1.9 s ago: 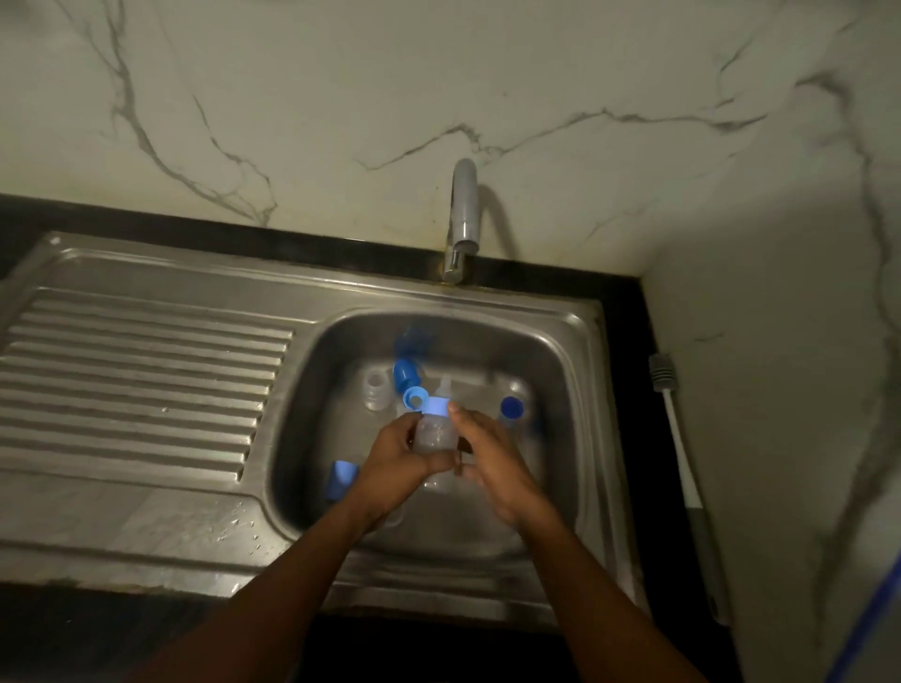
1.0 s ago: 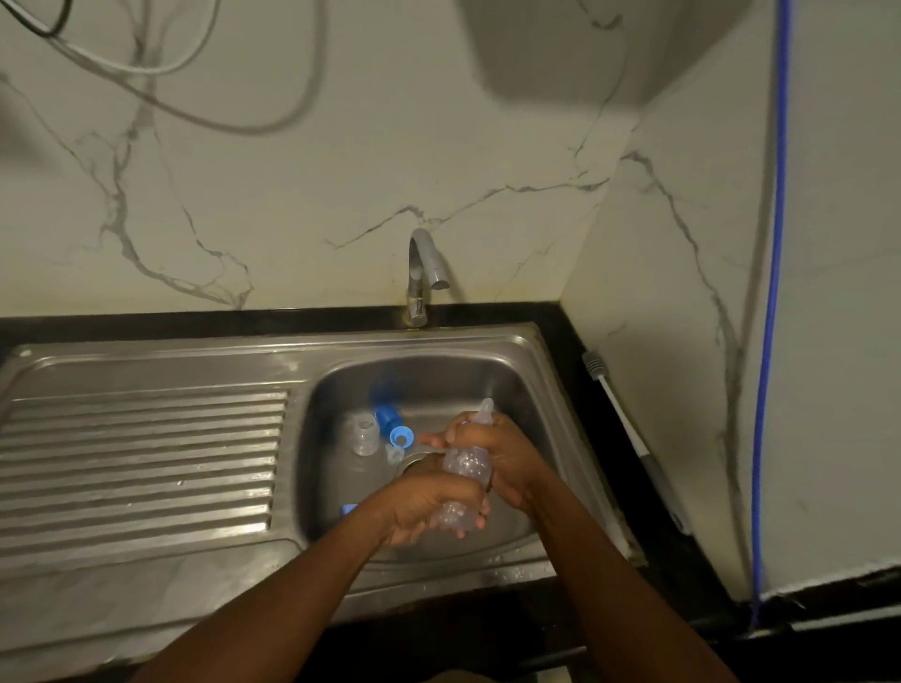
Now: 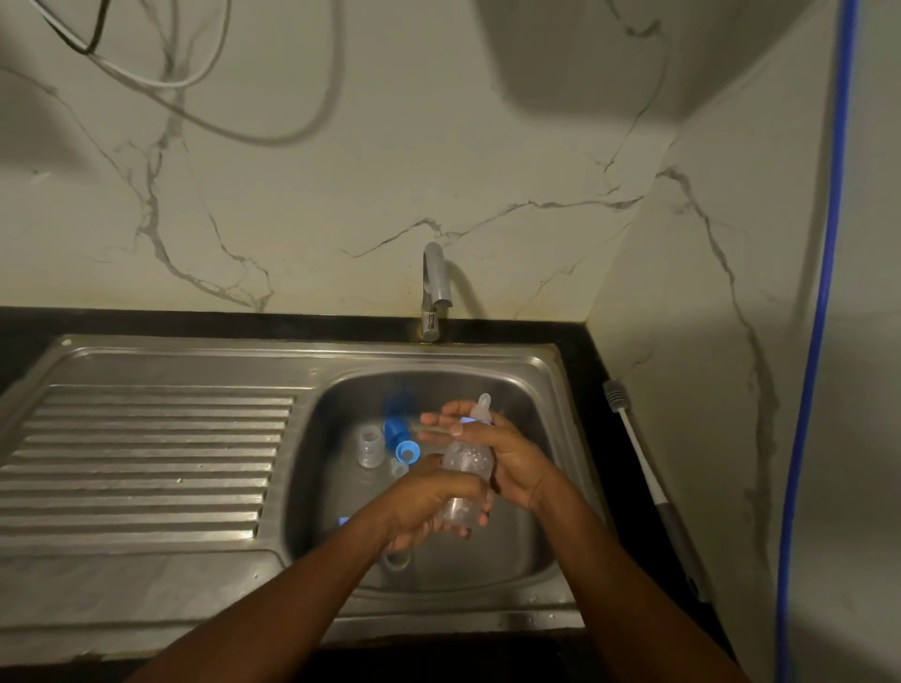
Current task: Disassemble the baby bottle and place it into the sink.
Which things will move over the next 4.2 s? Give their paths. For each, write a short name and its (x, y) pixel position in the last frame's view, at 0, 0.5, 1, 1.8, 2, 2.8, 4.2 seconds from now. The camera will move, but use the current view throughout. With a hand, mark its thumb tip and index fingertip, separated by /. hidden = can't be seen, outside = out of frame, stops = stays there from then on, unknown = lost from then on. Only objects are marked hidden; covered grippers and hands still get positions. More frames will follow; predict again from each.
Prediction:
clear baby bottle body: (465, 480) (461, 457) (445, 474) (411, 468) (436, 471) (503, 478) (503, 474)
periwinkle blue screw ring: (473, 424) (473, 418) (463, 431) (481, 470) (470, 467) hidden hidden
clear silicone nipple: (481, 407) (481, 394) (467, 414) (497, 458) (476, 451) hidden hidden
left hand: (490, 495)/(495, 487) (482, 478)/(480, 470) (465, 497)/(467, 490) (440, 503)/(426, 477) (461, 515)/(450, 479) (456, 524)/(445, 498) (429, 527)/(430, 507)
right hand: (446, 427)/(439, 422) (485, 409)/(461, 405) (446, 426)/(445, 428) (485, 464)/(480, 454) (434, 479)/(441, 459) (487, 495)/(520, 470) (450, 512)/(479, 497)

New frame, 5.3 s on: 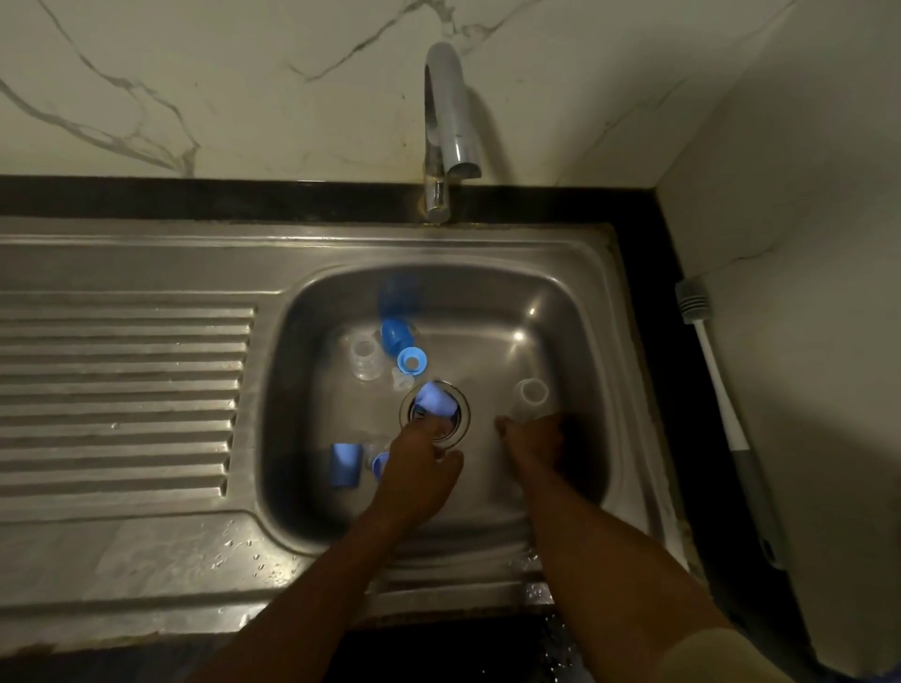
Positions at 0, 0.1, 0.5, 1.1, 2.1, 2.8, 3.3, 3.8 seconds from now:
periwinkle blue screw ring: hidden hidden (516, 468) (522, 469) (485, 411) (409, 469) (444, 430) (489, 422)
clear silicone nipple: hidden hidden hidden hidden (465, 411) (398, 444) (453, 429) (509, 413)
periwinkle blue bottle cap: (436, 401) (437, 415) (451, 413) (511, 349) (523, 359) stops
left hand: (449, 448)/(449, 427) (443, 420)/(432, 402) (449, 406)/(433, 398) (508, 361)/(510, 327) (490, 420)/(492, 399) (416, 486)/(430, 430) (450, 432)/(468, 415) (494, 428)/(489, 401)
right hand: (494, 417)/(565, 420) (485, 424)/(542, 433) (495, 457)/(510, 462) (496, 459)/(512, 463) (499, 413)/(485, 403) (433, 466)/(442, 478) (466, 434)/(455, 437) (515, 419)/(512, 408)

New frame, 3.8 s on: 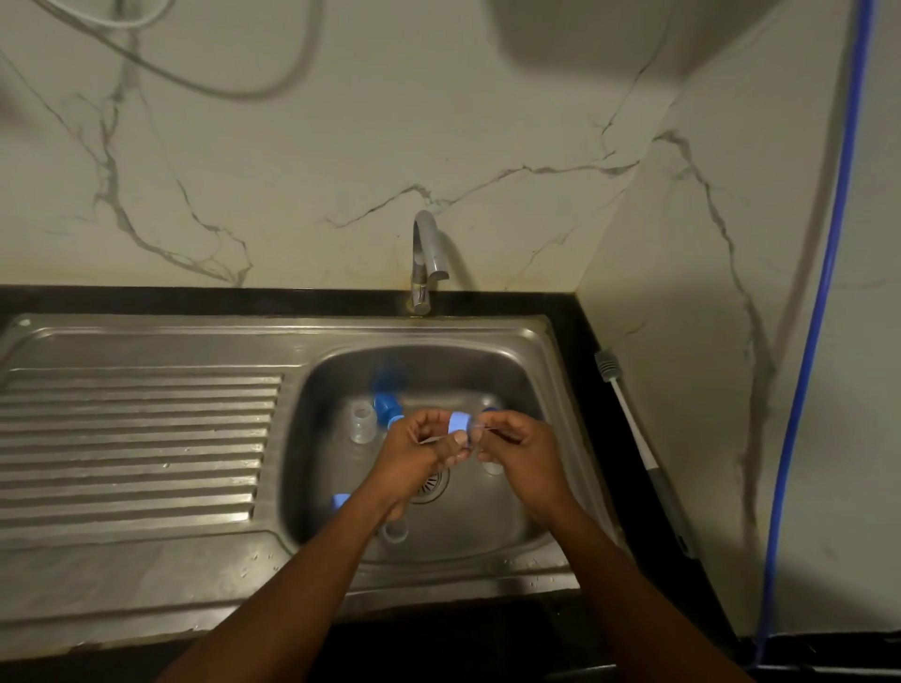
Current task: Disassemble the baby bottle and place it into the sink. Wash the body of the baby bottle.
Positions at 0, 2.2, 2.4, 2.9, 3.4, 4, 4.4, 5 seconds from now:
periwinkle blue screw ring: (459, 425) (503, 483) stops
clear silicone nipple: (474, 432) (473, 451) stops
left hand: (463, 439)/(460, 423) (462, 470)/(454, 448) (420, 472)/(427, 472) (322, 474)/(336, 459) (334, 441)/(346, 420) (343, 489)/(340, 469) (349, 474)/(351, 450) (329, 458)/(338, 438)
right hand: (478, 430)/(475, 422) (479, 491)/(485, 489) (466, 496)/(471, 489) (442, 511)/(445, 502) (439, 399)/(441, 366) (412, 310)/(415, 291) (416, 316)/(417, 300) (422, 303)/(419, 291)

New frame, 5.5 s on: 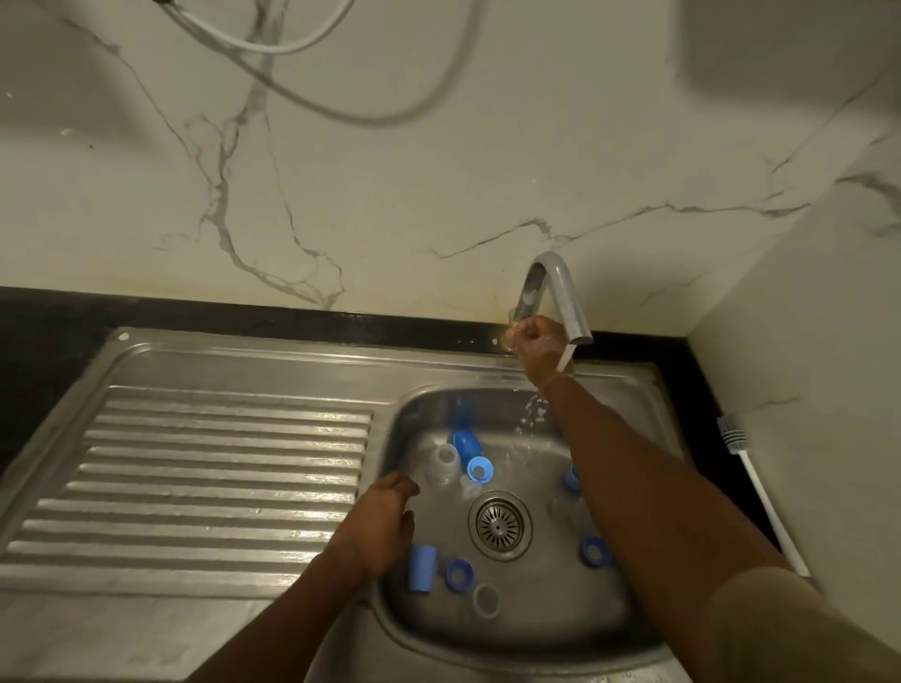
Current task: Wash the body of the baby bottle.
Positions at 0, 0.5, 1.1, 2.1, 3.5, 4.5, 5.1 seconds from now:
clear baby bottle body with blue print: (443, 463) (443, 463) (443, 463) (450, 457) (547, 416) (543, 395) (523, 380)
grey and white bottle brush: (777, 524) (777, 524) (777, 524) (777, 524) (777, 524) (829, 561) (737, 519)
left hand: (404, 515)/(415, 494) (423, 508)/(431, 478) (445, 509)/(451, 480) (454, 461)/(446, 448) (572, 412)/(558, 403) (549, 382)/(538, 383) (533, 361)/(541, 376)
right hand: (510, 331)/(515, 335) (529, 332)/(526, 330) (525, 373)/(528, 351) (531, 516)/(534, 497) (565, 410)/(534, 434) (766, 534)/(769, 542) (656, 498)/(627, 506)

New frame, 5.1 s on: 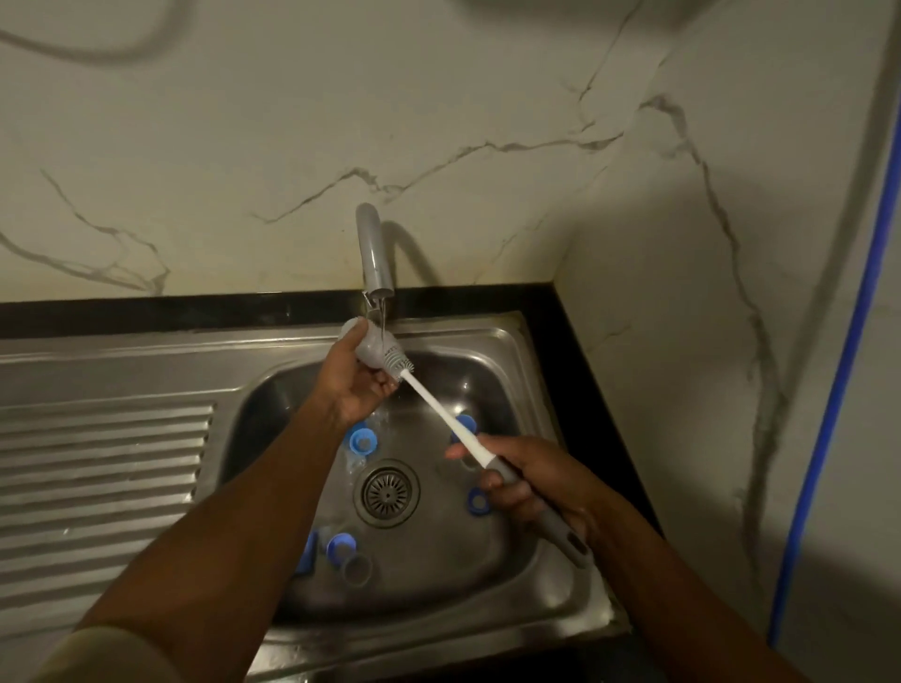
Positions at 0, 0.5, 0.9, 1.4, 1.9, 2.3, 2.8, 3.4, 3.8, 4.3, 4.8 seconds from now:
clear baby bottle body with blue print: (370, 344) (387, 348) (384, 336) (383, 331) (386, 327) (377, 327) (381, 331) (356, 331) (366, 327) (351, 329) (361, 330)
grey and white bottle brush: (481, 453) (450, 436) (448, 426) (443, 423) (449, 431) (454, 432) (448, 432) (430, 420) (434, 416) (461, 414) (472, 424)
left hand: (370, 323)/(390, 337) (375, 311)/(392, 329) (380, 308)/(388, 313) (383, 311)/(389, 310) (385, 307)/(393, 306) (383, 308)/(386, 309) (386, 315)/(393, 315) (365, 306)/(370, 309) (365, 311)/(376, 317) (370, 301)/(370, 315) (379, 304)/(382, 312)
right hand: (473, 443)/(447, 455) (449, 418)/(430, 432) (444, 419)/(439, 433) (443, 421)/(433, 432) (448, 435)/(435, 417) (455, 441)/(442, 400) (443, 440)/(426, 402) (431, 426)/(412, 418) (433, 431)/(422, 423) (476, 438)/(449, 404) (494, 454)/(468, 408)

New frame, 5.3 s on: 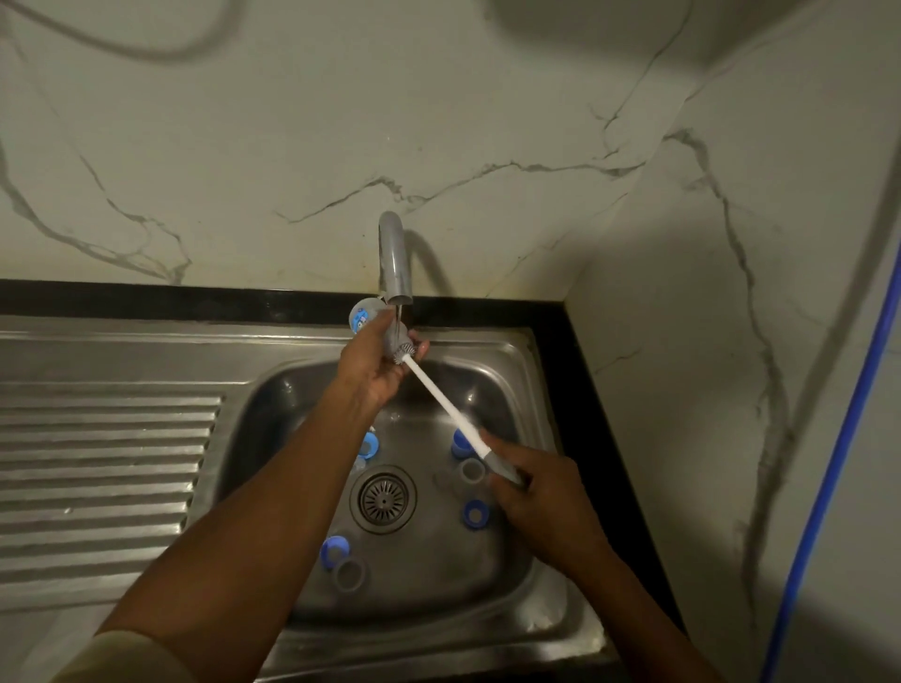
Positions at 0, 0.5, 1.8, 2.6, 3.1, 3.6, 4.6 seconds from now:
clear baby bottle body with blue print: (381, 328) (383, 328) (382, 352) (391, 370) (392, 372) (369, 352) (385, 362)
grey and white bottle brush: (476, 442) (471, 450) (502, 434) (452, 438) (441, 433) (427, 466) (437, 440)
left hand: (396, 311)/(400, 317) (386, 312)/(402, 318) (386, 369)/(376, 324) (378, 341)/(400, 344) (373, 338)/(394, 345) (335, 329)/(361, 337) (418, 392)/(397, 367)
right hand: (490, 465)/(472, 426) (488, 470)/(468, 442) (523, 465)/(508, 455) (452, 451)/(434, 460) (443, 440)/(417, 447) (422, 476)/(404, 489) (432, 450)/(417, 457)

